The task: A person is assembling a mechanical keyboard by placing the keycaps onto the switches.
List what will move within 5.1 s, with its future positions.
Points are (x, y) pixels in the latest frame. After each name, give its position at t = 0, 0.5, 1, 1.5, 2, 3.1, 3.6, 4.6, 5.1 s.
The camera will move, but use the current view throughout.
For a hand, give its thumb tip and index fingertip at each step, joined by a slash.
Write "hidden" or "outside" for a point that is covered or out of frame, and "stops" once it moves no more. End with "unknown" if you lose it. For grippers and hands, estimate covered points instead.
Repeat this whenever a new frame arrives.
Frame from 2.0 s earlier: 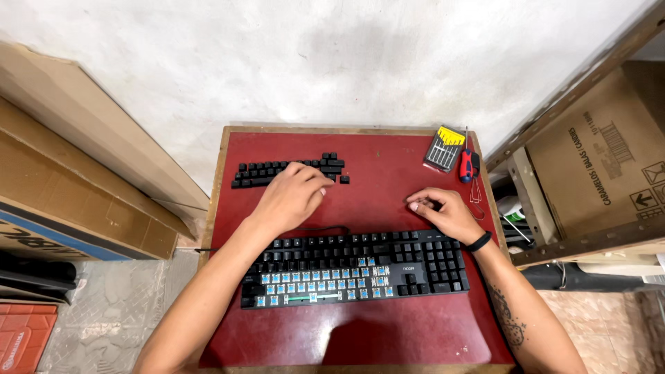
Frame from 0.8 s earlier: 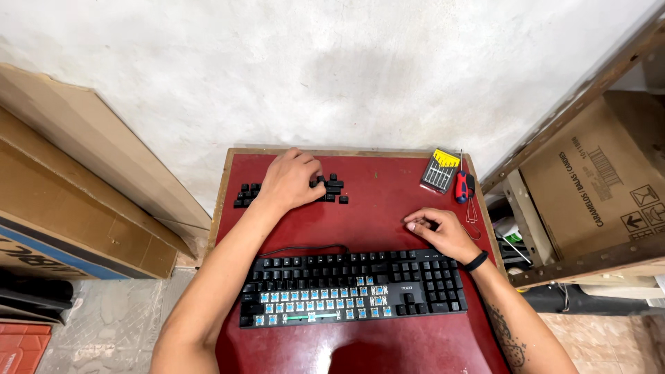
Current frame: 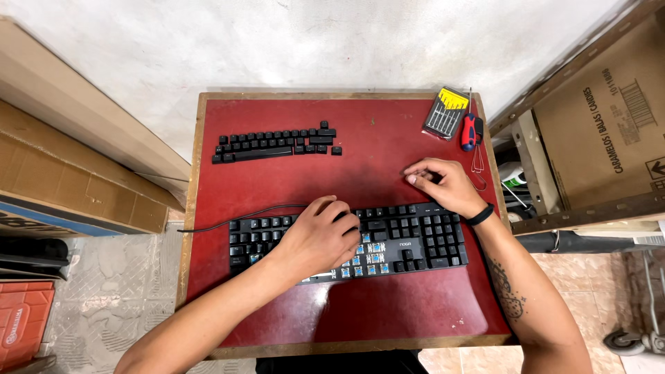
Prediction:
small black keycap: (324, 124) (324, 124) (324, 124) (326, 127) (306, 116) (369, 225) (372, 239) (369, 241) (367, 243)
left hand: (355, 237)/(349, 235) (362, 251)/(350, 241) (349, 213)/(342, 201) (314, 128)/(325, 124) (306, 121)/(303, 108) (370, 242)/(361, 239) (371, 243)/(368, 241) (371, 293)/(377, 245) (419, 358)/(417, 348)

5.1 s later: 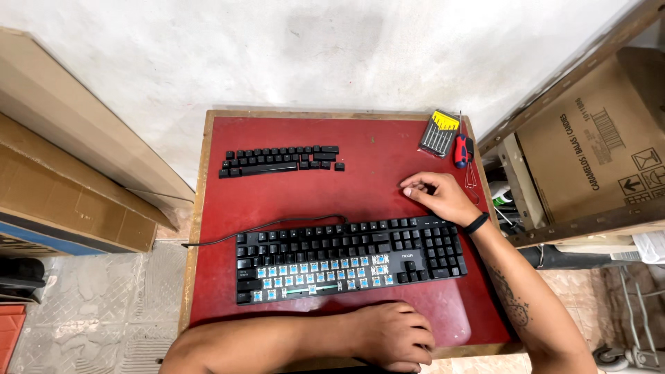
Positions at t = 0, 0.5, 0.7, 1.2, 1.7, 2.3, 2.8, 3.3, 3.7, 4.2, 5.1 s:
black Enter keycap: (329, 150) (329, 150) (328, 155) (356, 168) (387, 248) (377, 253) (378, 264) stops
wide black Shift keycap: (324, 157) (324, 157) (324, 157) (324, 157) (324, 157) (324, 157) (324, 157) (323, 164) (347, 159) (376, 216) (373, 275)
left hand: (421, 367)/(419, 358) (420, 354)/(427, 346) (410, 343)/(425, 337) (410, 345)/(424, 342) (419, 364)/(419, 354) (415, 362)/(416, 353) (418, 366)/(421, 357) (410, 342)/(427, 336) (410, 344)/(424, 340) (419, 369)/(421, 359) (420, 359)/(415, 353)
right hand: (405, 190)/(401, 185) (356, 164)/(350, 157) (343, 159)/(333, 152) (364, 172)/(359, 165) (400, 250)/(395, 242) (383, 263)/(379, 259) (378, 224)/(374, 213) (339, 171)/(327, 161) (353, 162)/(352, 159) (384, 217)/(381, 212) (384, 273)/(378, 272)

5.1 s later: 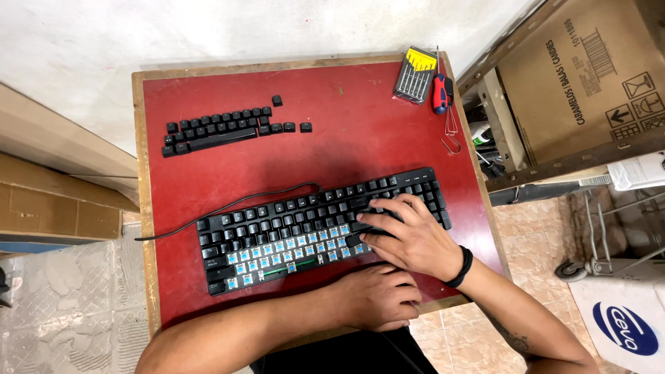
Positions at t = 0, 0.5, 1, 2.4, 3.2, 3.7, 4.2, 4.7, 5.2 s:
black modifier keycap: (306, 128) (306, 128) (306, 128) (306, 128) (306, 128) (307, 128) (356, 185) (375, 243) (373, 244)
left hand: (411, 317)/(406, 312) (411, 317)/(407, 311) (409, 320)/(409, 312) (401, 290)/(414, 284) (413, 309)/(420, 299) (413, 315)/(417, 308) (413, 323)/(415, 314) (419, 311)/(404, 314) (418, 311)/(403, 313)
right hand: (368, 240)/(362, 239) (368, 243)/(360, 239) (375, 239)/(363, 240) (284, 112)/(276, 96) (284, 114)/(279, 109) (307, 138)/(305, 124) (357, 190)/(357, 180) (381, 253)/(378, 246) (378, 251)/(375, 247)

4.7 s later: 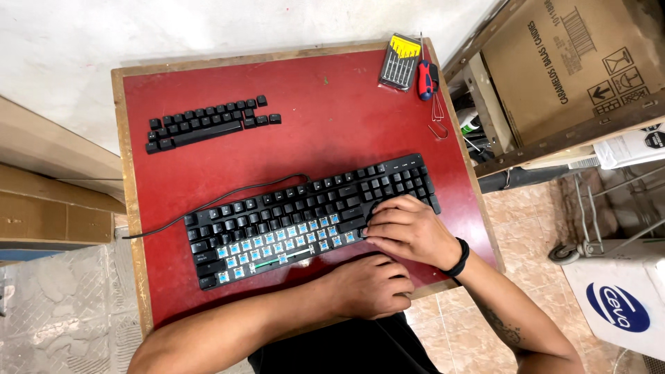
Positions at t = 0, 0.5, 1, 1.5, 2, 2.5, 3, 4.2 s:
black modifier keycap: (274, 118) (274, 118) (274, 118) (275, 124) (312, 159) (340, 240) (349, 239) (353, 239)
left hand: (409, 297)/(394, 301) (408, 297)/(394, 300) (407, 306)/(401, 301) (407, 303)/(411, 294) (405, 304)/(408, 297) (407, 305)/(400, 300) (407, 303)/(398, 300) (405, 310)/(408, 301)
right hand: (369, 241)/(365, 234) (365, 239)/(363, 235) (347, 189)/(344, 177) (280, 128)/(276, 120) (318, 163)/(316, 159) (346, 249)/(342, 243) (356, 247)/(352, 244) (290, 140)/(283, 133)

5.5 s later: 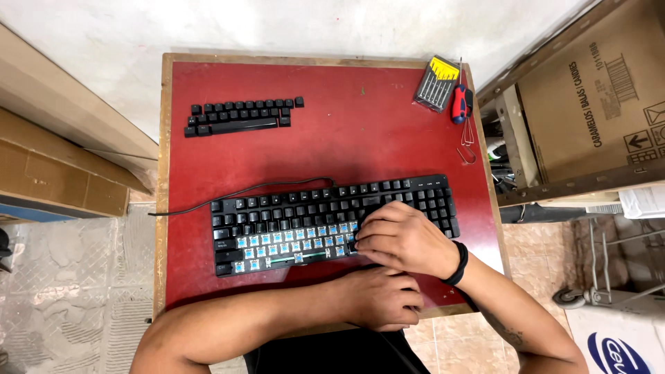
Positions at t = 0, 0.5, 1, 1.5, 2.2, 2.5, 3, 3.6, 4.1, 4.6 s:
black modifier keycap: (285, 121) (285, 121) (285, 121) (284, 124) (325, 170) (344, 229) (341, 252) stops
left hand: (414, 321)/(403, 315) (411, 320)/(400, 315) (411, 325)/(409, 316) (411, 313)/(420, 306) (414, 320)/(418, 311) (410, 325)/(410, 317) (416, 321)/(408, 316) (416, 321)/(406, 317) (415, 347)/(396, 339) (235, 145)/(231, 133)
right hand: (360, 252)/(358, 248) (352, 255)/(365, 255) (351, 210)/(353, 204) (298, 139)/(289, 123) (330, 175)/(330, 172) (350, 234)/(349, 229) (343, 260)/(344, 256) (350, 264)/(347, 257) (349, 271)/(346, 264) (328, 320)/(325, 317)

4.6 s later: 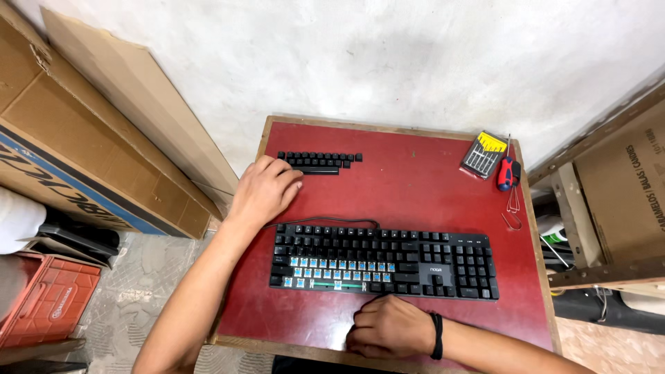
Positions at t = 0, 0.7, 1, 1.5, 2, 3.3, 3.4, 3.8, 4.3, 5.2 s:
long black spacebar: (313, 170) (319, 188) (320, 185) (333, 243) (336, 282) stops
black modifier keycap: (280, 171) (280, 171) (280, 171) (280, 171) (280, 171) (280, 171) (280, 171) (280, 171) (283, 172) (277, 213)
left hand: (302, 183)/(301, 174) (308, 194)/(311, 176) (306, 193)/(310, 179) (308, 245)/(311, 239) (313, 285)/(315, 283) (319, 311)/(321, 280) (320, 309)/(322, 277) (308, 281)/(307, 253) (277, 183)/(279, 170) (277, 217)/(274, 212)
right hand: (351, 347)/(350, 345) (349, 346)/(345, 342) (355, 313)/(353, 309) (355, 251)/(350, 241) (356, 287)/(357, 284) (357, 298)/(354, 285) (357, 298)/(355, 285) (355, 311)/(352, 300) (338, 351)/(340, 348) (340, 347)/(337, 345)

